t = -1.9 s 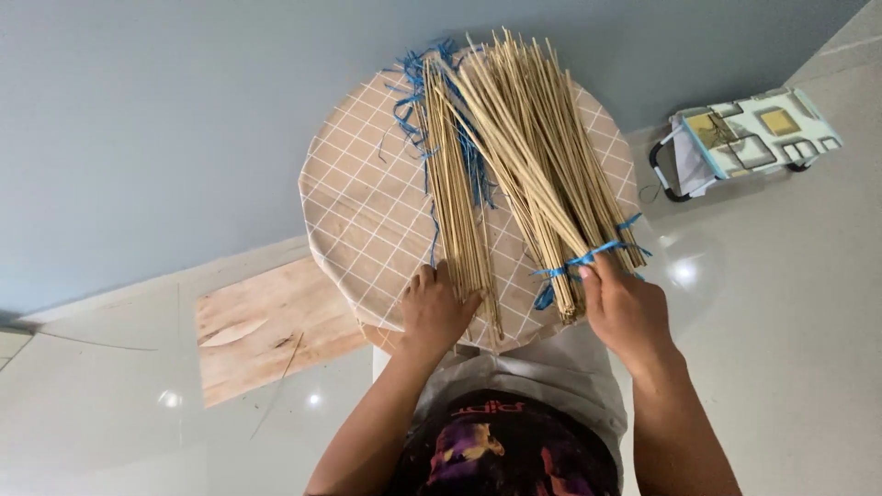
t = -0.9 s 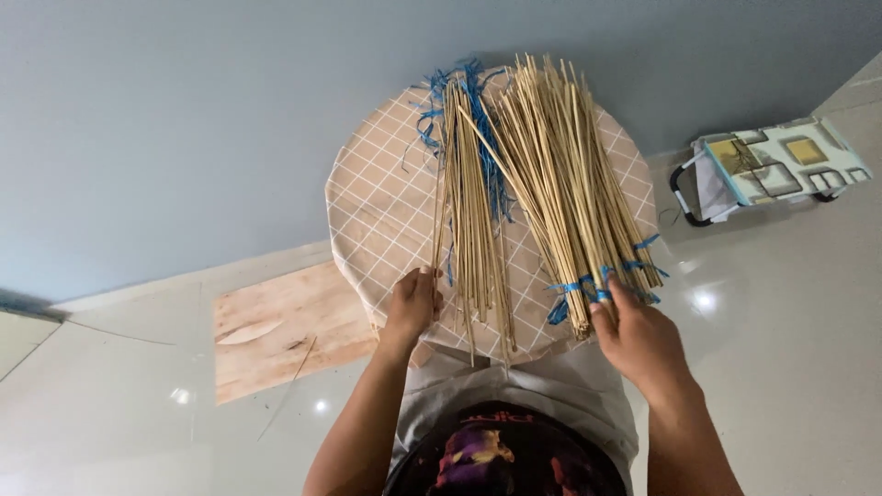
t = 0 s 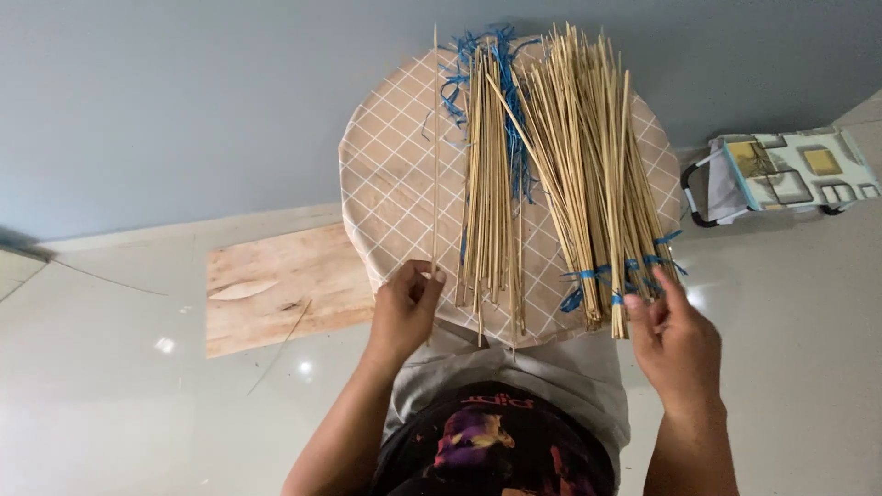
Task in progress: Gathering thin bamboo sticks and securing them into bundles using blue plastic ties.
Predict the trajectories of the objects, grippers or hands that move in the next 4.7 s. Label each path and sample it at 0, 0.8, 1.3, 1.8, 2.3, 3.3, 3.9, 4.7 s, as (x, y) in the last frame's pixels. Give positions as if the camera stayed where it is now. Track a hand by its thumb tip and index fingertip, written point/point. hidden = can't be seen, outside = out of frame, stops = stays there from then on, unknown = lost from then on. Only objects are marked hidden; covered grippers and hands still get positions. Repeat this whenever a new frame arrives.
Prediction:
gathered bunch of thin bamboo sticks: (436, 172) (637, 175) (574, 172) (607, 152) (656, 244) (626, 165) (618, 156) (730, 230)
blue plastic tie strip: (462, 241) (462, 241) (462, 241) (462, 241) (462, 241) (475, 215) (460, 205) (463, 259)
left hand: (440, 279)/(440, 275) (459, 243)/(449, 247) (440, 241)/(445, 234) (495, 297)/(506, 293) (521, 316)/(519, 313) (467, 233)/(460, 235) (424, 237)/(424, 237) (461, 263)/(466, 258)
right hand: (631, 299)/(656, 274) (605, 315)/(572, 300) (556, 299)/(537, 286) (542, 270)/(520, 275) (590, 262)/(560, 271) (540, 269)/(521, 276) (533, 267)/(514, 268) (659, 262)/(623, 260)

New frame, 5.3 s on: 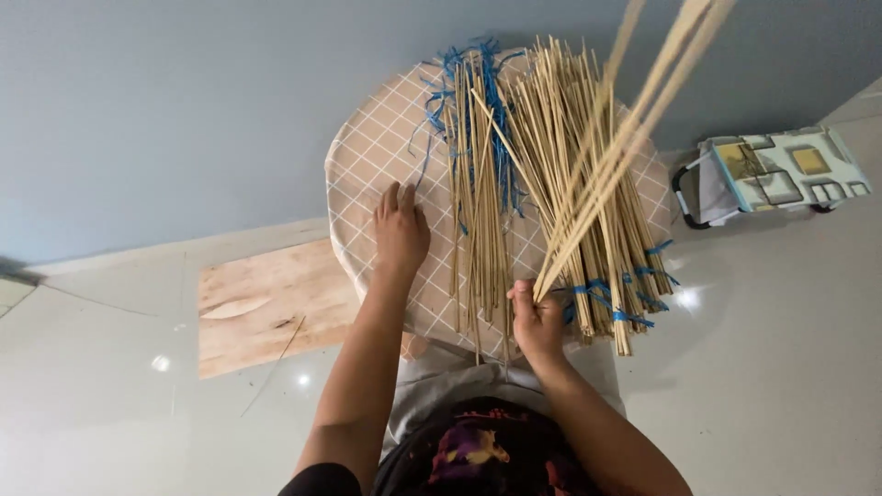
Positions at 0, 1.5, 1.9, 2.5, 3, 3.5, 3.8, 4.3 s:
gathered bunch of thin bamboo sticks: (620, 145) (652, 157) (647, 154) (674, 171) (690, 228) (548, 160) stops
blue plastic tie strip: (423, 165) (421, 186) stops
left hand: (419, 211)/(413, 187) (398, 295)/(402, 275) (336, 304)/(346, 271) (479, 316)/(477, 299) (467, 285)/(467, 278) (434, 272)/(431, 276) (424, 270)/(417, 265) (392, 274)/(388, 268)
right hand: (522, 285)/(509, 300) (530, 280)/(512, 295) (531, 281)/(514, 291) (548, 270)/(528, 256) (584, 246)/(555, 255) (523, 271)/(507, 285) stops

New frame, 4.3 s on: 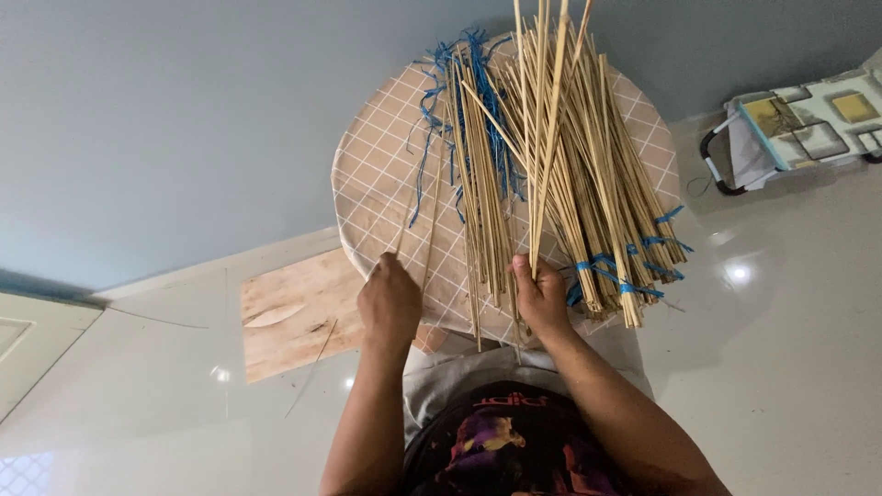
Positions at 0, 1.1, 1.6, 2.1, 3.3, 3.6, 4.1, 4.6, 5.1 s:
gathered bunch of thin bamboo sticks: (546, 138) (585, 104) (629, 113) (656, 141) (638, 141) (643, 120) (283, 170) (269, 213) (233, 215)
left hand: (397, 274)/(394, 268) (429, 319)/(412, 338) (466, 331)/(465, 343) (482, 290)/(463, 297) (518, 326)/(509, 323) (479, 296)/(472, 298) (414, 238)/(432, 275) (404, 283)/(420, 318) (380, 261)/(377, 284)
right hand: (521, 260)/(510, 274) (526, 262)/(511, 274) (504, 279)/(481, 274) (568, 238)/(565, 267) (507, 244)/(500, 263) (525, 239)/(529, 263) (463, 317)/(474, 306) (485, 349)/(466, 344) (495, 297)/(503, 286)

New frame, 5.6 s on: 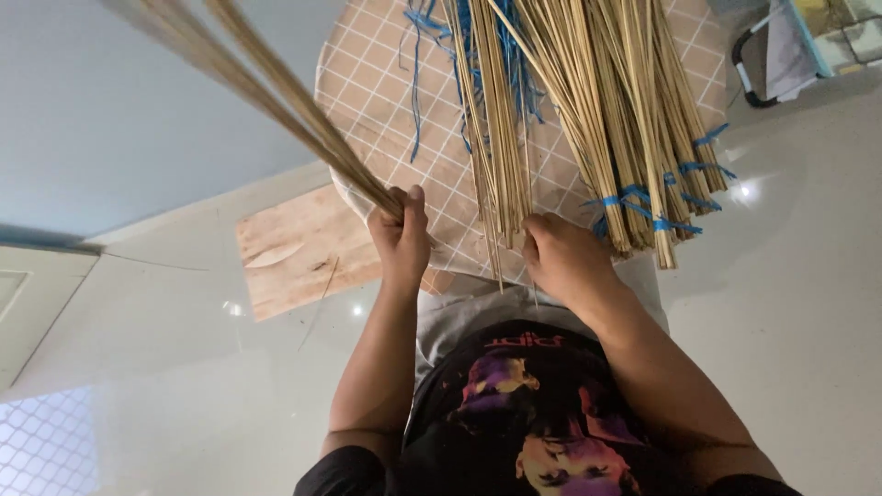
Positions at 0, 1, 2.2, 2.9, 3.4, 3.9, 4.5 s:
gathered bunch of thin bamboo sticks: (283, 107) (300, 101) (306, 93) (276, 67) (210, 121) (225, 98) (227, 111)
left hand: (418, 189)/(421, 223) (428, 245)/(433, 274) (421, 180)/(434, 211) (447, 187)/(449, 212) (368, 203)/(387, 207) (380, 209)/(397, 202) (415, 170)/(430, 203)
right hand: (530, 237)/(529, 229) (488, 422)/(484, 389) (513, 228)/(516, 217) (504, 250)/(495, 236) (486, 235)/(481, 215) (493, 195)/(482, 166) (511, 202)/(538, 159)

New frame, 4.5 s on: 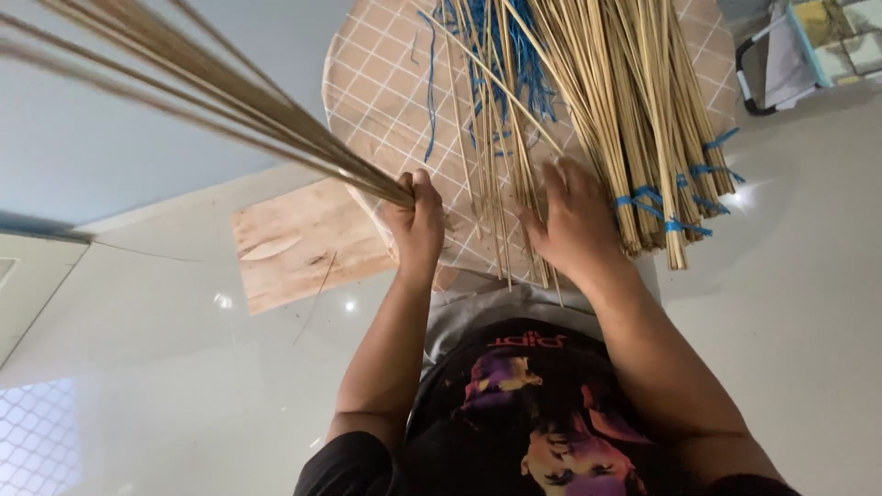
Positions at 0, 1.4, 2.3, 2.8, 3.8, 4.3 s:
gathered bunch of thin bamboo sticks: (234, 110) (217, 159) (216, 171) (203, 176) (205, 248) (224, 171)
left hand: (419, 172)/(433, 206) (368, 181)/(398, 210) (408, 227)/(442, 244) (447, 250)/(464, 267) (474, 236)/(454, 271) (461, 275)/(443, 250)
right hand: (513, 206)/(541, 163) (507, 236)/(507, 212) (491, 267)/(489, 280) (482, 291)/(484, 288) (487, 284)/(497, 209) (481, 300)/(466, 297)

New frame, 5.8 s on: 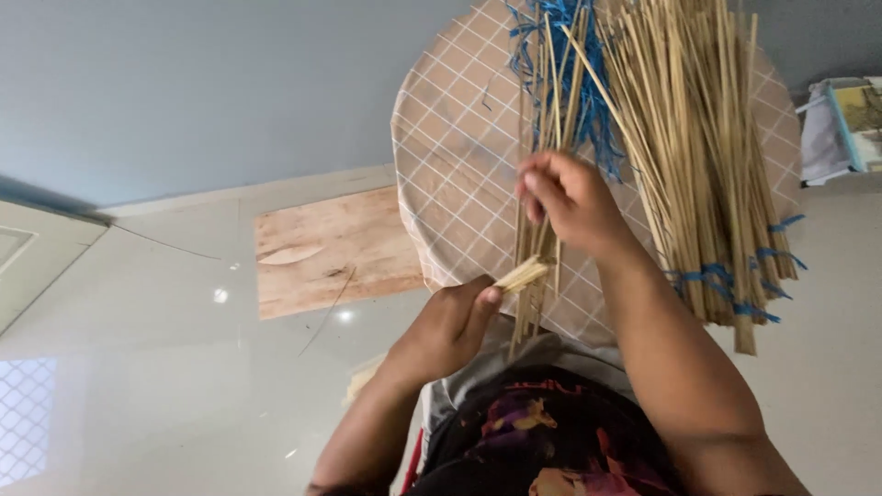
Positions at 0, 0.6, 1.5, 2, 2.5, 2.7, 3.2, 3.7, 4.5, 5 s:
gathered bunch of thin bamboo sticks: (434, 328) (526, 318) (523, 352) (476, 332) (481, 344) (482, 349) (450, 243) (536, 181) (546, 203) (545, 204)
blue plastic tie strip: hidden (542, 274) (627, 342) (586, 324) (556, 326) (563, 312) (611, 334) (617, 312) (582, 281) (573, 291)
left hand: (493, 289)/(498, 315) (565, 301)/(591, 263) (619, 360)/(633, 353) (589, 323)/(585, 328) (578, 324)/(585, 314) (582, 311)/(586, 305) (609, 328)/(614, 335) (601, 325)/(608, 308) (572, 297)/(573, 290) (578, 304)/(575, 300)
right hand: (534, 174)/(518, 169) (596, 320)/(583, 314) (632, 292)/(631, 293) (623, 335)/(610, 336) (573, 326)/(571, 313) (584, 329)/(573, 328) (588, 344)/(588, 352) (612, 317)/(606, 319) (585, 305)/(573, 288) (579, 292)/(574, 278)

